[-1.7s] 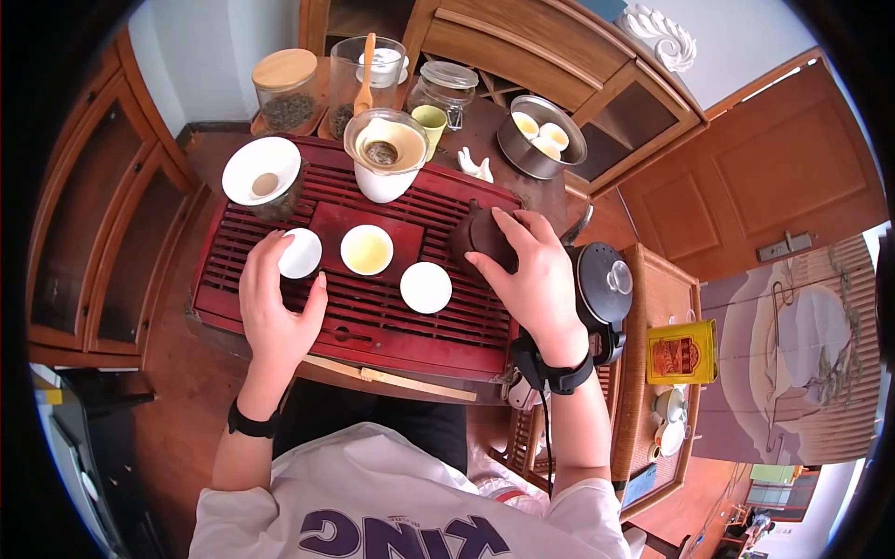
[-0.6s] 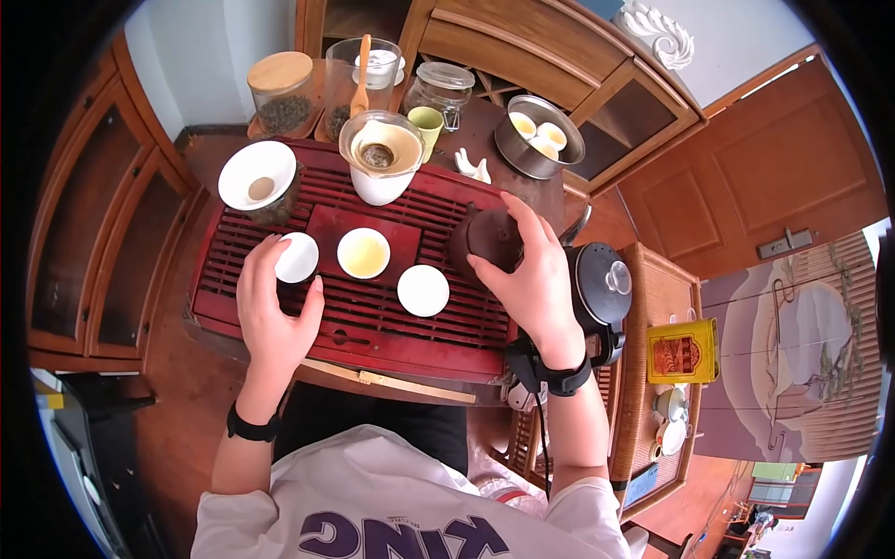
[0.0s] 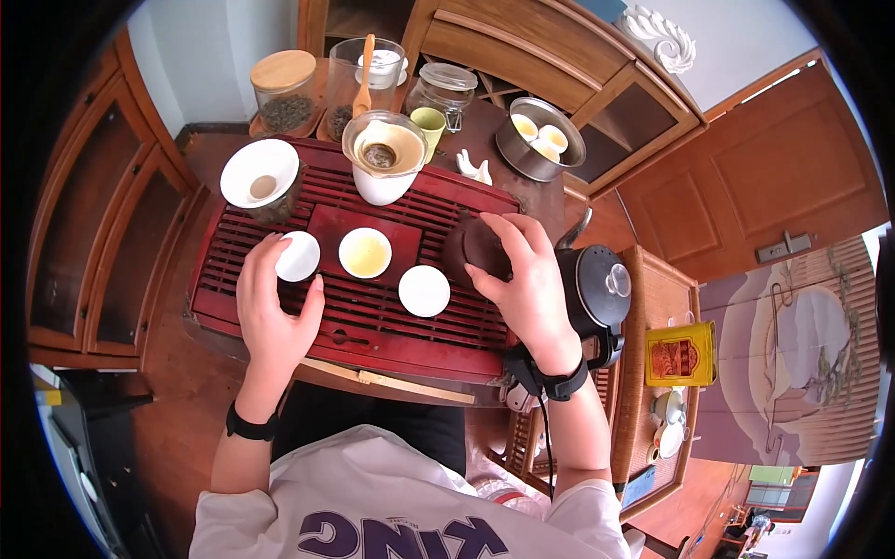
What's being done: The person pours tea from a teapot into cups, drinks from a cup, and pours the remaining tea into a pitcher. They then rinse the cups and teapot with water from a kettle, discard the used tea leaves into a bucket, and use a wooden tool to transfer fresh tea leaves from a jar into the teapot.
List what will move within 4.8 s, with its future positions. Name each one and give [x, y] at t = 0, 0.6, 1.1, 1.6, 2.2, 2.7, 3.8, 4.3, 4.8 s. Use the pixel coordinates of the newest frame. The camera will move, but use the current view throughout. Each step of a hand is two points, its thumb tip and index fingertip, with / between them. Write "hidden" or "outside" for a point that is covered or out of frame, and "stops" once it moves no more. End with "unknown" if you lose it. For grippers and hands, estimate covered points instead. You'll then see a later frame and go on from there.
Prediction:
brown clay teapot lid: [485, 243] [483, 241] [507, 234] [510, 314] [516, 294] [497, 246] stops
right hand: [474, 273]/[486, 218] [477, 264]/[478, 226] [522, 234]/[516, 217] [530, 320]/[516, 287] [519, 305]/[522, 271] [490, 273]/[494, 235] [460, 294]/[479, 223] [460, 313]/[475, 225] [376, 298]/[374, 215]

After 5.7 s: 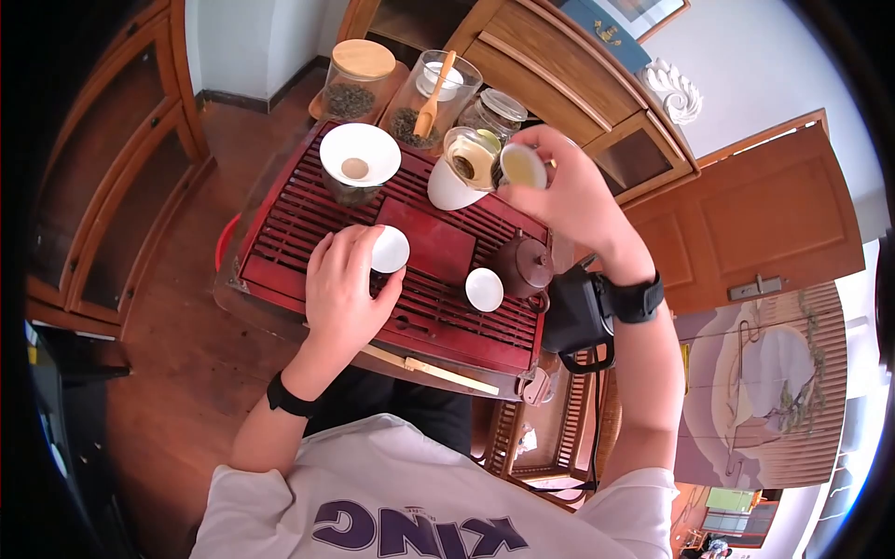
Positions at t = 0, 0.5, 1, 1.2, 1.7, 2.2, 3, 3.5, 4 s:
small white teacup: [520, 168] [485, 147] [502, 142] [501, 195] [426, 252] stops
black kettle lid with clear knob: [615, 302] [615, 302] [615, 302] [615, 302] [615, 302] [615, 302] [613, 299] [646, 325] [645, 336]
right hand: [502, 193]/[510, 149] [498, 157]/[485, 132] [506, 155]/[499, 126] [478, 211]/[498, 177] [426, 275]/[426, 235] [494, 300]/[513, 251] [617, 294]/[632, 296] [644, 322]/[656, 326] [641, 338]/[654, 343]

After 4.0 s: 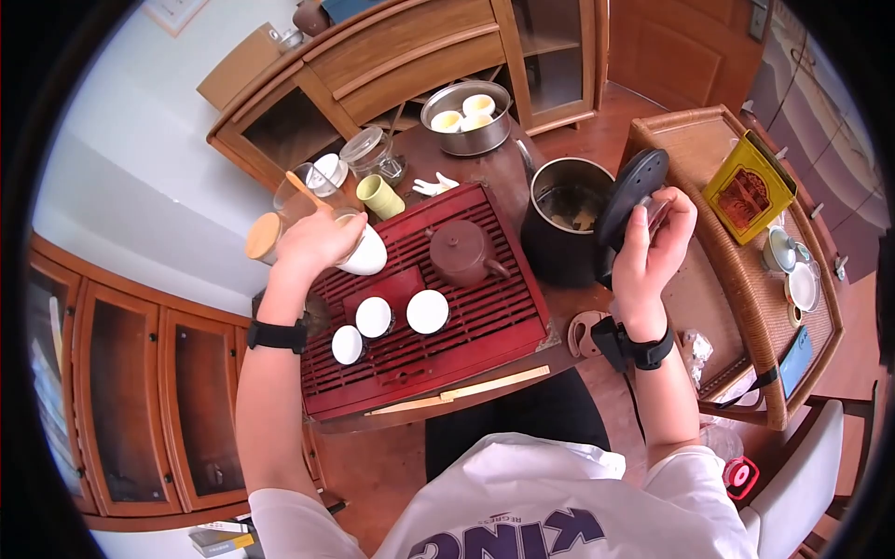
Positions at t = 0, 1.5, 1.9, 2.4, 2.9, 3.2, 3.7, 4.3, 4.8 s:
brown clay teapot lid: [457, 245] [457, 245] [457, 245] [457, 245] [457, 245] [457, 245] [449, 247] [433, 205] [441, 251]
black kettle lid with clear knob: [632, 197] [563, 188] [561, 190] [563, 181] stops
left hand: [364, 218]/[323, 219] [366, 252]/[352, 210] [383, 241]/[346, 195] [465, 350]/[442, 286] [447, 352]/[397, 325] [450, 341]/[404, 316] [453, 336]/[395, 303] stops
right hand: [627, 205]/[648, 196] [564, 188]/[580, 163] [565, 189]/[579, 164] [600, 214]/[615, 188] [572, 221]/[587, 193] [536, 254]/[538, 230] [454, 253]/[449, 232] [437, 203]/[441, 193] [448, 240]/[446, 231]

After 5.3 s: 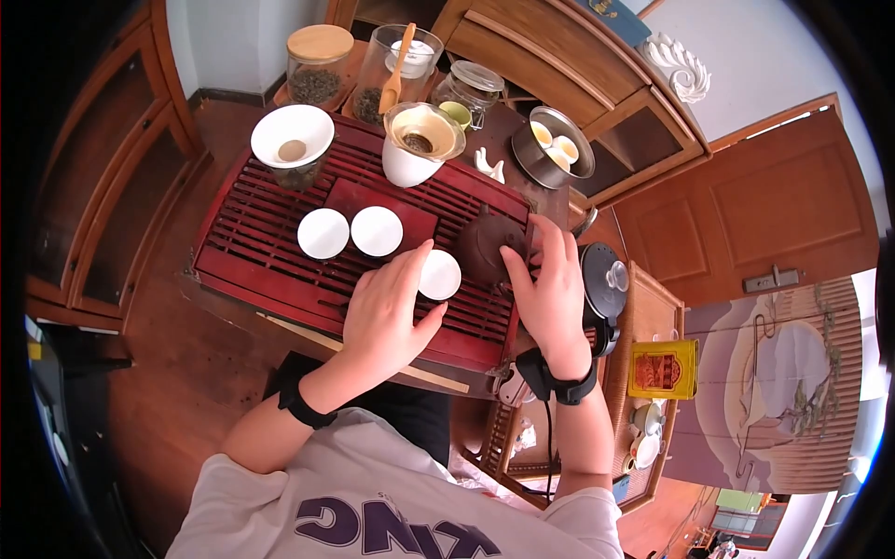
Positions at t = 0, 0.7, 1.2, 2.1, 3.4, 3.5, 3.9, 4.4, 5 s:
brown clay teapot: [488, 250] [494, 251] [503, 266] [498, 265] [479, 267] [481, 269] [472, 275] [493, 272] [487, 269]
brown clay teapot lid: [499, 240] [499, 240] [512, 258] [475, 266] [443, 288] [447, 290] [436, 297] [456, 291] [449, 289]
right hand: [505, 255]/[529, 224] [510, 268]/[524, 237] [505, 270]/[526, 243] [503, 315]/[502, 261] [500, 330]/[464, 301] [503, 330]/[467, 303] [490, 339]/[461, 314] [509, 337]/[478, 307] [503, 342]/[474, 310]

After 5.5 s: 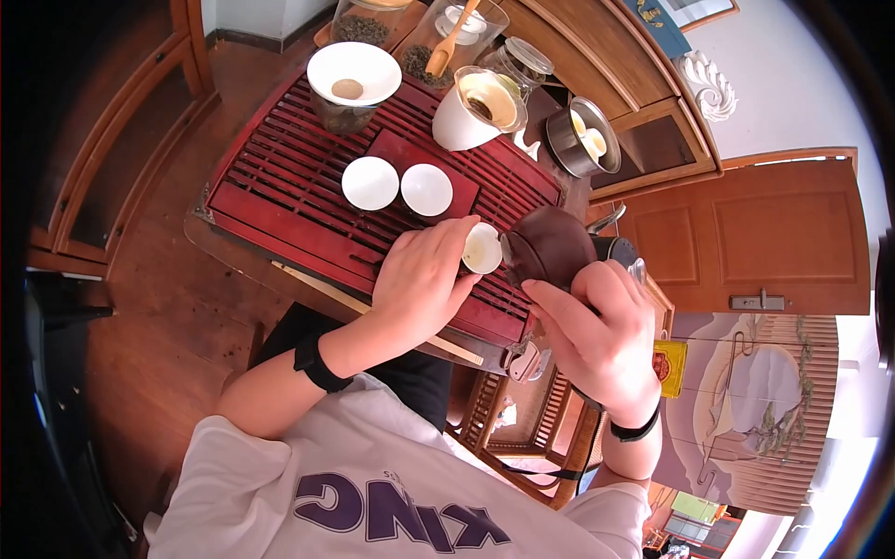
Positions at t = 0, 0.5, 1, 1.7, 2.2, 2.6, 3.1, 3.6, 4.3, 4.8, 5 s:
brown clay teapot: [550, 249] [546, 249] [548, 254] [539, 257] [537, 259] [538, 259] [548, 259] [547, 266] [532, 261] stops
brown clay teapot lid: [520, 263] [518, 263] [523, 267] [512, 269] [510, 270] [514, 268] [527, 267] [544, 258] [540, 254] stops
small white teacup: [481, 249] [480, 248] [482, 249] [480, 249] [479, 249] [480, 249] [483, 249] [482, 249] [481, 250] [473, 255] [465, 259]
right hand: [553, 319]/[536, 288] [547, 318]/[530, 284] [550, 320]/[532, 282] [542, 326]/[522, 285] [542, 332]/[522, 289] [536, 321]/[530, 290] [540, 313]/[547, 297] [547, 291]/[580, 304] [542, 278]/[561, 311] [525, 280]/[545, 295] [524, 279]/[547, 290]

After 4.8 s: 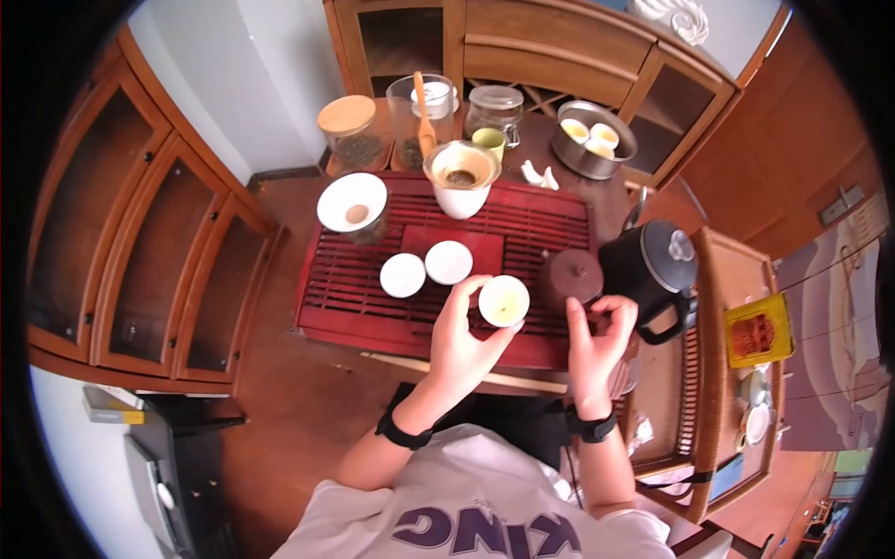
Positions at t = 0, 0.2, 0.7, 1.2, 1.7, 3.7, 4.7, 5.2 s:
small white teacup: [403, 275] [403, 275] [403, 275] [403, 275] [403, 275] [403, 275] [513, 264] [504, 265]
small white teacup: [503, 300] [499, 307] [463, 296] [458, 249] [472, 242] [540, 273] stops
left hand: [514, 323]/[489, 281] [501, 331]/[475, 283] [443, 321]/[408, 268] [429, 272]/[408, 224] [421, 262]/[428, 221] [503, 303]/[485, 255] [512, 291]/[524, 238] [461, 296]/[454, 223]
right hand: [567, 303]/[591, 309] [568, 302]/[593, 303] [574, 303]/[600, 291] stops

